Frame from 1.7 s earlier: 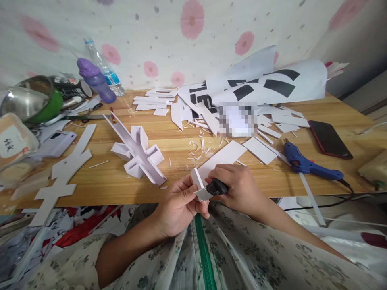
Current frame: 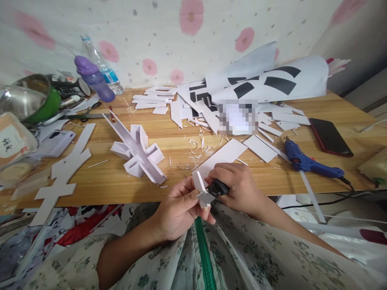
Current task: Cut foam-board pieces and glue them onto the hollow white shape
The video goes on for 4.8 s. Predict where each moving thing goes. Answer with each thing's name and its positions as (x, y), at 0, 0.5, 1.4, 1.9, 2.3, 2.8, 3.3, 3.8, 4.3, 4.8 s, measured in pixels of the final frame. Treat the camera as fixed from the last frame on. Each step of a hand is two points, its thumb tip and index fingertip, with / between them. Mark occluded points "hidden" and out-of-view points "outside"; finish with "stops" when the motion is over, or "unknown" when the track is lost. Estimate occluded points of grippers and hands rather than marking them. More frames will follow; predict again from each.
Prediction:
small white foam-board piece: (200, 186) (204, 194) (188, 199) (152, 170) (152, 170) (148, 169) (151, 168) (149, 169) (152, 176) (157, 176)
black utility knife: (218, 188) (218, 183) (210, 159) (219, 160) stops
left hand: (200, 192)/(204, 193) (201, 194)/(206, 196) (188, 200)/(183, 208) (138, 179)/(147, 176) (142, 176)/(152, 175) (142, 176)/(152, 176) (147, 177)/(153, 174) (149, 178)/(152, 174) (154, 181)/(156, 173) (156, 173)/(156, 179)
right hand: (210, 181)/(213, 185) (210, 181)/(211, 181) (193, 164)/(193, 154) (154, 166)/(155, 167) (152, 165)/(149, 170) (150, 170)/(151, 177) (154, 172)/(151, 176) (156, 174)/(151, 177) (182, 171)/(174, 172) (169, 180)/(154, 169)

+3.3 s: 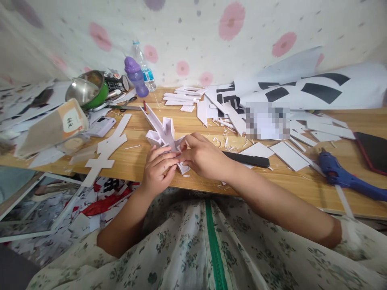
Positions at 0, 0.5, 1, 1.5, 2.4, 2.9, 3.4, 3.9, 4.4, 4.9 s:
small white foam-board piece: (180, 156) (178, 157) (179, 163) (184, 164) (200, 169) (225, 173) (221, 162) stops
black utility knife: (244, 159) (244, 159) (244, 159) (244, 159) (244, 159) (231, 156) (247, 163) (233, 180) stops
left hand: (175, 164)/(180, 162) (176, 165)/(180, 162) (180, 169)/(184, 162) (184, 161)/(183, 167) (192, 169)/(191, 172) (227, 170)/(221, 176) (222, 157)/(219, 165) stops
right hand: (183, 160)/(179, 163) (184, 162)/(179, 164) (209, 162)/(201, 162) (194, 170)/(183, 157) (209, 168)/(204, 167) (228, 160)/(222, 149) (244, 166)/(238, 150) (229, 183)/(226, 174) (226, 184)/(224, 173) (225, 184)/(225, 173)

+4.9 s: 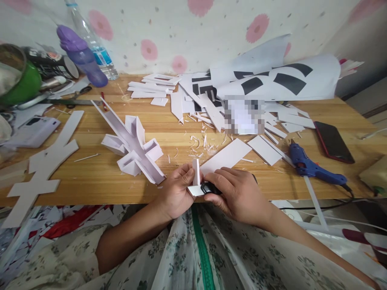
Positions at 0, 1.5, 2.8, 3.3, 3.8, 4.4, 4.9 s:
small white foam-board piece: (197, 174) (198, 175) (199, 179) (200, 181) (201, 178) (215, 188) (208, 178)
black utility knife: (212, 188) (213, 181) (219, 177) (216, 176) (232, 165) (234, 191) (223, 187)
left hand: (199, 169)/(196, 178) (201, 172)/(198, 176) (200, 172)/(198, 181) (203, 175)/(200, 180) (200, 173)/(195, 175) (217, 194)/(208, 178) (207, 177)/(204, 168)
right hand: (203, 198)/(204, 180) (206, 188)/(207, 174) (213, 183)/(211, 170) (208, 185)/(207, 170) (221, 173)/(220, 161) (228, 183)/(223, 180) (227, 187)/(218, 184)

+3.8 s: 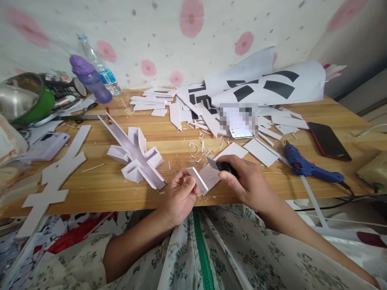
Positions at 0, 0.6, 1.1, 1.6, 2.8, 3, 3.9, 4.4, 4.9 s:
small white foam-board piece: (198, 180) (211, 189) (205, 181) (201, 184) (201, 186) (200, 181) (200, 186) (200, 181) (202, 185)
black utility knife: (226, 168) (229, 191) (221, 189) (213, 186) (217, 179) (214, 189) (218, 176) (214, 195) (214, 183)
left hand: (196, 175)/(193, 178) (212, 194)/(205, 181) (204, 179)/(201, 172) (201, 183)/(196, 173) (201, 181)/(194, 174) (201, 180)/(195, 173) (200, 181)/(194, 174) (200, 179)/(193, 172) (200, 182)/(194, 174)
right hand: (216, 175)/(216, 165) (223, 184)/(219, 181) (225, 188)/(216, 186) (212, 183)/(210, 180) (215, 178)/(214, 177) (216, 186)/(212, 185) (216, 176)/(215, 173) (217, 191)/(214, 190) (213, 181)/(211, 178)

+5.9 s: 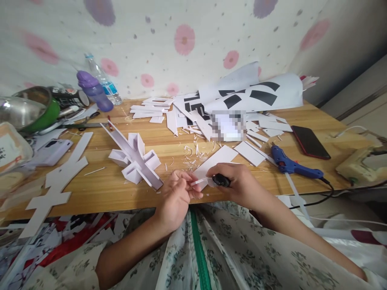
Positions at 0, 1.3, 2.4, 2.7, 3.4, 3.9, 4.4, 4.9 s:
small white foam-board piece: (199, 184) (196, 189) (197, 193) (196, 191) (196, 188) (200, 197) (196, 184) (195, 186)
black utility knife: (221, 180) (208, 183) (208, 182) (208, 182) (213, 175) (218, 178) (210, 184) (207, 180)
left hand: (189, 177)/(189, 181) (196, 185)/(193, 186) (195, 185)/(193, 188) (194, 184)/(193, 187) (198, 184)/(192, 187) (201, 195)/(200, 191) (195, 184)/(191, 172) (194, 185)/(190, 175)
right hand: (214, 181)/(208, 181) (205, 181)/(203, 178) (208, 181)/(204, 178) (208, 182)/(203, 178) (201, 178)/(198, 175) (203, 179)/(202, 183) (210, 184)/(203, 180) (204, 180)/(202, 177)

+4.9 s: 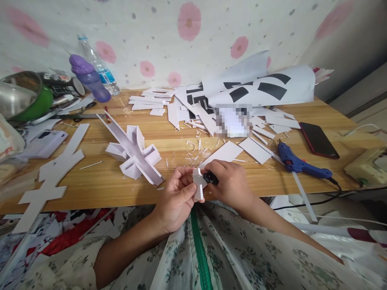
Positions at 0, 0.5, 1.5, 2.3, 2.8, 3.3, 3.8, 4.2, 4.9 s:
black utility knife: (211, 178) (211, 179) (212, 179) (213, 179) (212, 183) (226, 178) (223, 188) (218, 189) (212, 191)
left hand: (199, 184)/(193, 172) (200, 185)/(193, 174) (199, 187)/(195, 176) (199, 189)/(196, 177) (198, 188)/(196, 177) (197, 181)/(188, 172) (196, 178)/(197, 187) (201, 183)/(199, 181) (200, 184)/(196, 183)
right hand: (208, 177)/(205, 175) (206, 178)/(205, 176) (210, 179)/(206, 176) (211, 179)/(206, 176) (209, 180)/(207, 177) (214, 177)/(210, 177) (211, 185)/(207, 180) (213, 183)/(208, 180) (206, 187)/(208, 185)

